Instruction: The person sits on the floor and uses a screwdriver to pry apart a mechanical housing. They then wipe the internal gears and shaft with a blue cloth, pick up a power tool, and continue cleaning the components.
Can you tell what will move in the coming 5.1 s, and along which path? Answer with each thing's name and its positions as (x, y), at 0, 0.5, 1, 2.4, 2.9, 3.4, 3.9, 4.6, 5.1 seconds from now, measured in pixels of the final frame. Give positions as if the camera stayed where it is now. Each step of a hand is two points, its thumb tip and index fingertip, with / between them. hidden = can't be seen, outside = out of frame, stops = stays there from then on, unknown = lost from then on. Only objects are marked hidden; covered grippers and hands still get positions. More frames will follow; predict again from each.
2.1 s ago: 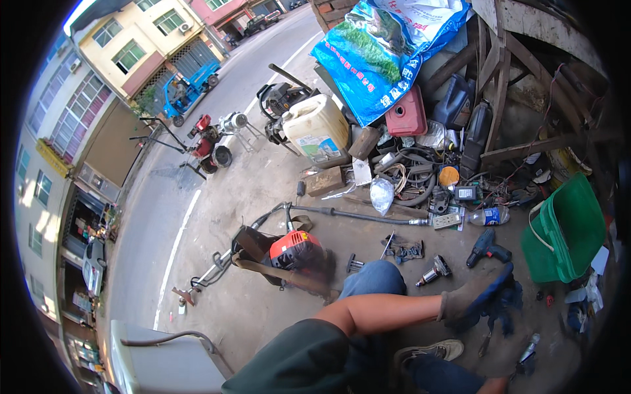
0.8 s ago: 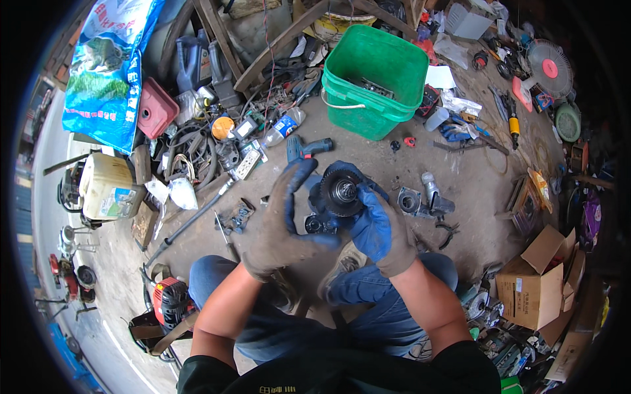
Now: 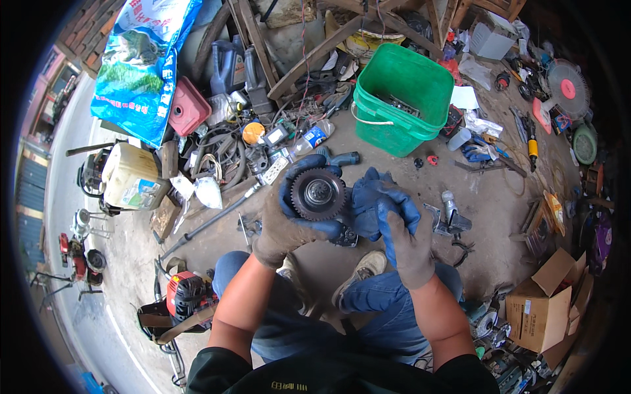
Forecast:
round toothed metal gear with shaft: (317, 194) (312, 186) (324, 192) (298, 190) (281, 185) (314, 196) (295, 176) (327, 192) (287, 178)
blue cloth rag: (370, 202) (374, 200) (389, 177) (344, 188) (332, 184) (349, 210) (360, 194) (368, 192) (317, 197)
screwdriver with yellow and black handle: (399, 229) (399, 229) (399, 229) (399, 229) (418, 203) (374, 206) (422, 188) (414, 188) (385, 218)
left hand: (339, 225)/(315, 160) (324, 208)/(314, 157) (314, 214)/(345, 174) (268, 198)/(320, 171) (242, 190)/(305, 166) (277, 190)/(334, 177) (267, 170)/(318, 164) (323, 203)/(344, 181) (274, 188)/(311, 162)
right hand: (387, 207)/(377, 187) (408, 198)/(400, 179) (444, 160)/(402, 140) (392, 226)/(397, 221) (420, 219)/(419, 208) (357, 218)/(355, 210) (401, 190)/(395, 192) (394, 188)/(390, 192) (377, 227)/(383, 215)

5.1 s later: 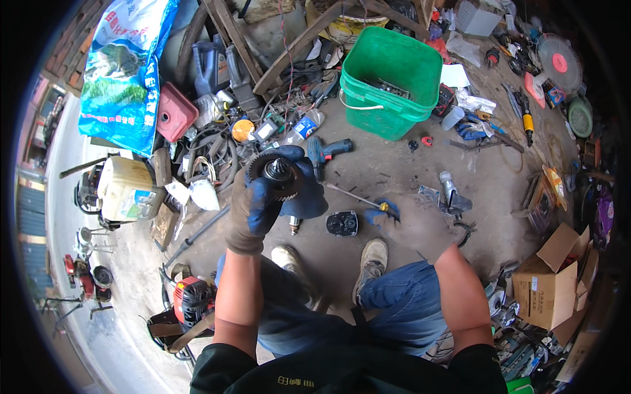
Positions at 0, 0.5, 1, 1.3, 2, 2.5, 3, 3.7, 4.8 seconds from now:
round toothed metal gear with shaft: (275, 175) (303, 205) (287, 174) (297, 175) (288, 180) (294, 181) (301, 190) (295, 190) (298, 181)
blue cloth rag: (308, 192) (337, 165) (326, 196) (312, 219) (328, 206) (324, 202) (327, 215) (329, 208) (338, 199)
screwdriver with yellow and black handle: (382, 206) (380, 191) (388, 207) (374, 215) (366, 213) (354, 219) (361, 218) (353, 216) (369, 206)
left hand: (260, 188)/(299, 156) (288, 233)/(326, 176) (267, 188)/(296, 146) (282, 193)/(303, 143) (283, 174)/(299, 158) (297, 178)/(301, 156) (304, 186)/(313, 168) (303, 188)/(308, 168) (262, 159)/(327, 167)
right hand: (374, 216)/(379, 202) (371, 197)/(364, 194) (400, 224)/(387, 186) (383, 233)/(371, 198) (383, 236)/(370, 205) (374, 243)/(360, 213) (385, 240)/(368, 215) (369, 241)/(356, 212) (375, 224)/(370, 183)

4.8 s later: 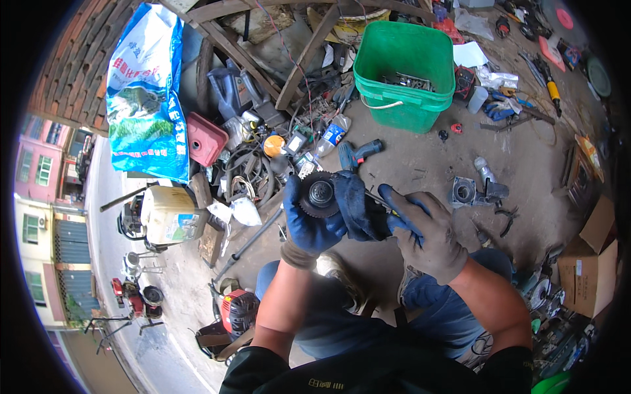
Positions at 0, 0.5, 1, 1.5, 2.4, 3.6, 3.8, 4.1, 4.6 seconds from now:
round toothed metal gear with shaft: (319, 194) (330, 207) (319, 202) (315, 203) (363, 211) (349, 206) (348, 205) (350, 201) (345, 197)
blue cloth rag: (359, 207) (368, 155) (364, 180) (362, 177) (377, 232) (372, 228) (365, 224) (368, 219) (361, 221)
screwdriver with yellow and black handle: (390, 210) (412, 189) (422, 200) (448, 192) (398, 210) (399, 198) (382, 209) (386, 209) (379, 220)
left hand: (282, 177)/(345, 177) (291, 195)/(350, 182) (271, 198)/(340, 175) (273, 199)/(333, 184) (332, 192)/(376, 193) (352, 202)/(359, 182) (343, 192)/(358, 178) (346, 193)/(353, 176) (346, 192)/(343, 171)
right hand: (400, 227)/(388, 188) (415, 201)/(404, 171) (417, 210)/(407, 194) (430, 192)/(437, 173) (384, 209)/(371, 184) (372, 205)/(372, 188) (369, 211)/(363, 186) (369, 214)/(370, 194) (359, 231)/(353, 222)

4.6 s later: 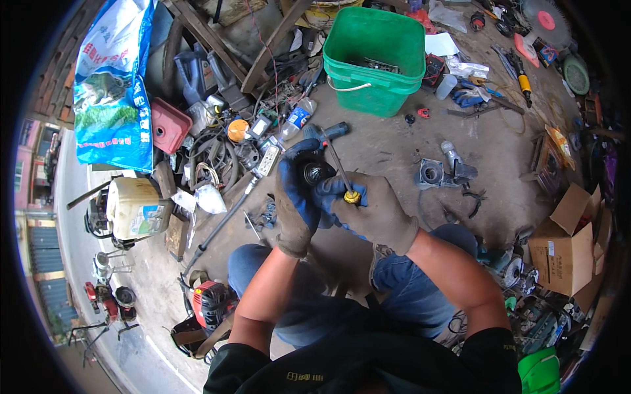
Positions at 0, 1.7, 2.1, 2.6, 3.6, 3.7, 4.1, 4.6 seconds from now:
round toothed metal gear with shaft: (314, 173) hidden (322, 191) (300, 201) (262, 218) (259, 228) (325, 240) (366, 214)
blue cloth rag: (332, 197) (330, 172) (336, 199) (329, 173) (409, 187) (399, 188) stops
screwdriver with yellow and black handle: (351, 195) (350, 177) (348, 196) (346, 170) (435, 168) (426, 181) (404, 204) (404, 204)
left hand: (315, 168)/(312, 148) (301, 166)/(329, 153) (300, 153)/(342, 166) (331, 162)/(327, 139) (251, 209)/(260, 190) (272, 230)/(259, 205) (311, 235)/(320, 229) (361, 222)/(358, 209)
right hand: (331, 207)/(324, 199) (330, 192)/(338, 161) (349, 204)/(338, 173) (333, 168)/(339, 143) (425, 175)/(419, 169) (417, 186)/(414, 179) (410, 213)/(418, 197) (368, 237)/(366, 204)

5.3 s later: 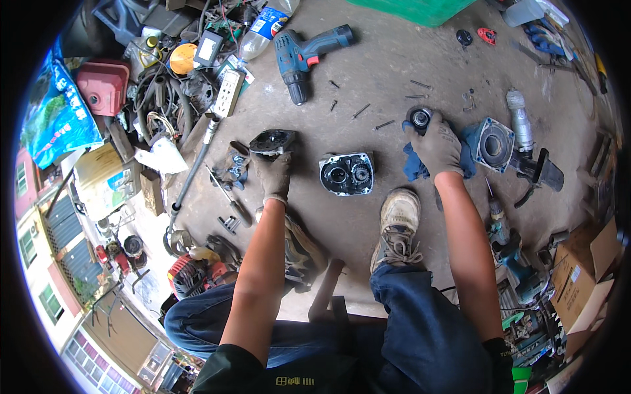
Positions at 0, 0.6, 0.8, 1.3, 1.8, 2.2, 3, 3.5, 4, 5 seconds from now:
motor armature with metal end plate: (273, 153) (298, 189) (325, 194) (336, 217) (337, 193) (340, 188) (348, 185) (347, 188) (346, 192) (350, 186)
left hand: (288, 151)/(266, 140) (300, 204)/(287, 166) (320, 198)/(314, 173) (344, 209)/(347, 198) (330, 163)/(351, 185) (336, 176)/(358, 179) (355, 206)/(327, 155) (360, 208)/(347, 155) (352, 205)/(343, 152) (334, 185)/(328, 147)
right hand: (410, 129)/(435, 116) (413, 171)/(424, 156) (411, 177)/(422, 161) (406, 189)/(414, 171) (398, 194)/(407, 176) (344, 243)/(344, 195) (346, 203)/(354, 172) (354, 211)/(354, 177) (350, 216)/(359, 167) (363, 187)/(352, 148)

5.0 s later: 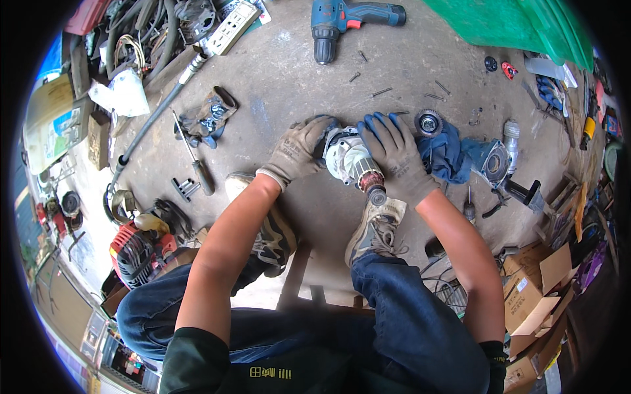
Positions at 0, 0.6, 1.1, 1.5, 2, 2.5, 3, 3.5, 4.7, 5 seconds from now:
blue cloth rag: (446, 154) (446, 154) (446, 154) (446, 154) (446, 154) (446, 154) (470, 182) (402, 147) (341, 203) (360, 205)
left hand: (323, 161)/(330, 118) (325, 161)/(333, 118) (328, 159)/(333, 118) (328, 160)/(332, 118) (337, 174)/(361, 119) (337, 163)/(355, 121) (336, 173)/(358, 122) (330, 174)/(348, 121) (328, 198)/(328, 186) (347, 180)/(368, 172)
right hand: (363, 171)/(365, 127) (366, 172)/(363, 125) (364, 168)/(372, 123) (359, 169)/(373, 123) (387, 190)/(425, 140) (429, 178)/(455, 163) (452, 205)/(464, 193) (369, 156)/(378, 134) (335, 199)/(332, 191) (380, 187)/(388, 146)

